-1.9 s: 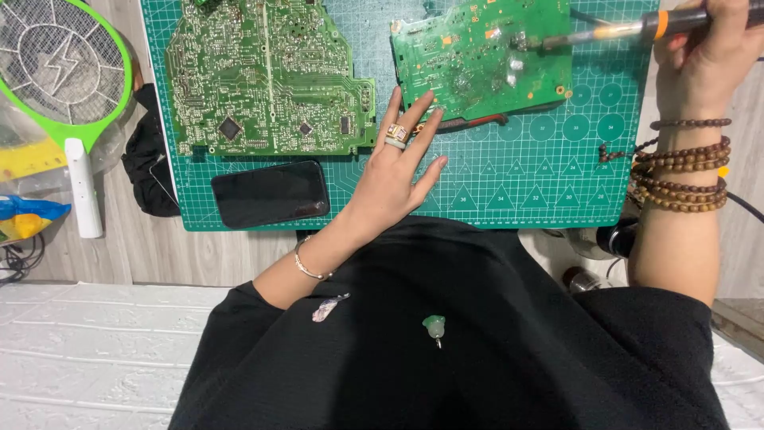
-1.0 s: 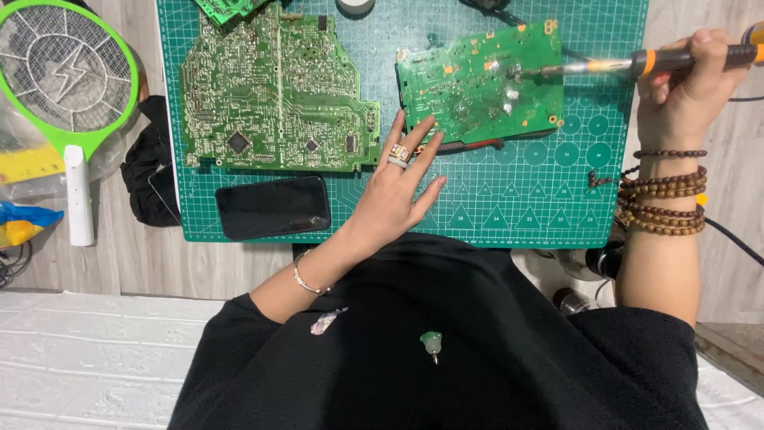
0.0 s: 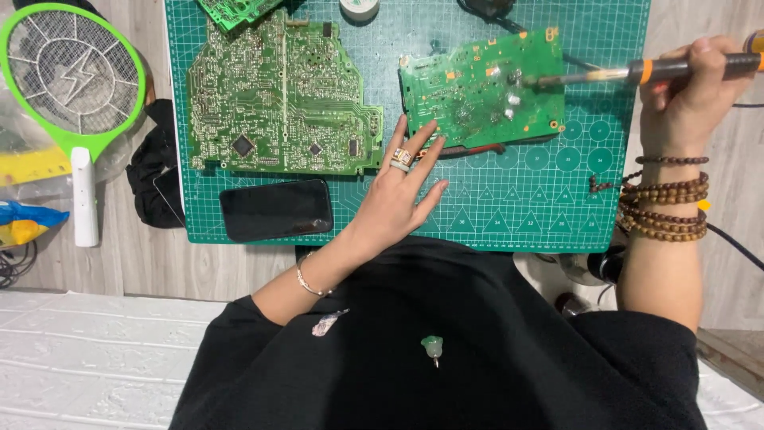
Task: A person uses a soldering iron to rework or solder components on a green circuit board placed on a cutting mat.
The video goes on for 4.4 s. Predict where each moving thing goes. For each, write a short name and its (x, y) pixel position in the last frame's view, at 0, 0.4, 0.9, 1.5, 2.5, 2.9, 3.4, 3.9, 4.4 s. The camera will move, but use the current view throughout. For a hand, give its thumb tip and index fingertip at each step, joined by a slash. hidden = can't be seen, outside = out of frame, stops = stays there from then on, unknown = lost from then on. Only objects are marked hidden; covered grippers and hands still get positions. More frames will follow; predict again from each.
black and orange soldering iron: (646, 72) (658, 69) (661, 74) (642, 79) (663, 76) (656, 78) stops
right hand: (698, 40)/(694, 58) (711, 39)/(691, 66) (717, 45)/(696, 75) (703, 49)/(679, 69) (726, 45)/(696, 76) (714, 47)/(700, 74) (707, 45)/(689, 74) (702, 47)/(687, 72) (707, 45)/(697, 65)

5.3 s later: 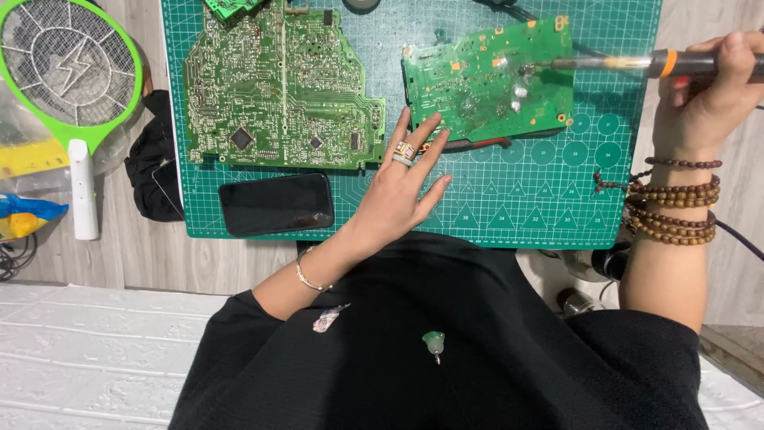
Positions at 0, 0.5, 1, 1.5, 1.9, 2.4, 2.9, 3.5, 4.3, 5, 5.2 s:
right hand: (733, 36)/(707, 61) (728, 43)/(702, 64) (741, 44)/(698, 65) (738, 43)/(695, 64) (738, 43)/(701, 70) (730, 44)/(698, 68) (726, 49)/(703, 63) (729, 53)/(702, 65) (739, 48)/(701, 65) stops

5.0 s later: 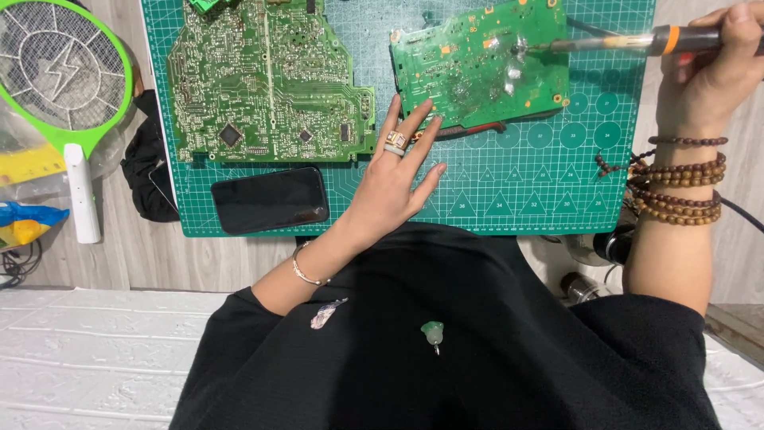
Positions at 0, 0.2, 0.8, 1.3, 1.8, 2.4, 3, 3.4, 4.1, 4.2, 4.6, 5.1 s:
black and orange soldering iron: (671, 39) (671, 39) (675, 43) (659, 44) (657, 43) (661, 46) (656, 44) (656, 45) (657, 45) (662, 45) stops
right hand: (739, 9)/(700, 34) (740, 9)/(704, 33) (749, 14)/(710, 36) (728, 16)/(703, 36) (725, 17)/(701, 34) (729, 19)/(693, 38) (725, 13)/(700, 31) (725, 14)/(704, 30) (727, 18)/(701, 32) (731, 17)/(696, 38) (731, 17)/(694, 43) (731, 19)/(686, 51)

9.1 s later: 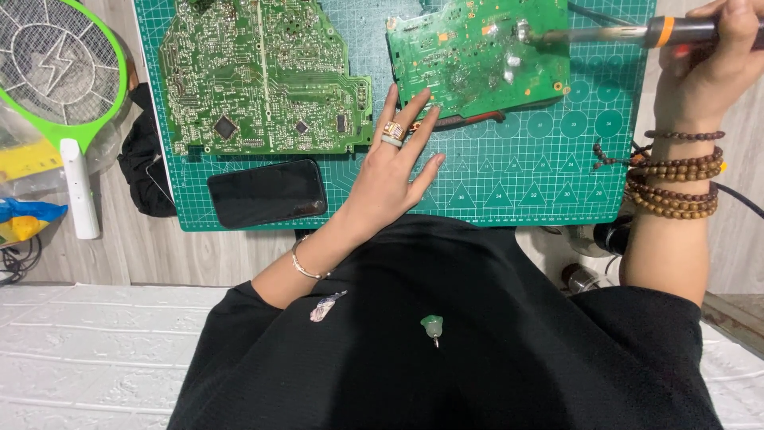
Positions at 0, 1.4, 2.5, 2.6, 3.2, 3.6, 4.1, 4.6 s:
black and orange soldering iron: (665, 31) (666, 24) (661, 20) (660, 20) (662, 19) (659, 20) (666, 14) (658, 22)
right hand: (737, 3)/(697, 23) outside/(684, 33) outside/(711, 9) outside/(701, 13) outside/(690, 16) outside/(682, 25) outside/(692, 12) outside/(684, 21)

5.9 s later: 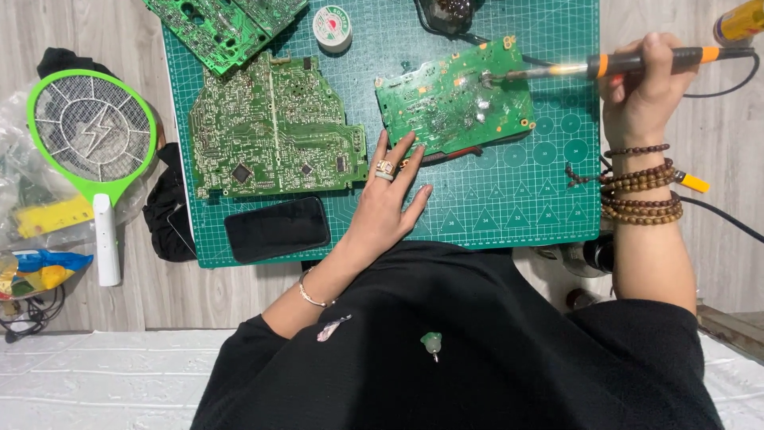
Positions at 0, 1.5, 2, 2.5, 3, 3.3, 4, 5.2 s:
right hand: (650, 33)/(626, 67) (642, 39)/(615, 67) (647, 43)/(621, 69) (644, 53)/(634, 69) (645, 53)/(641, 66) (646, 54)/(639, 68) (643, 55)/(629, 69) (656, 54)/(636, 67)

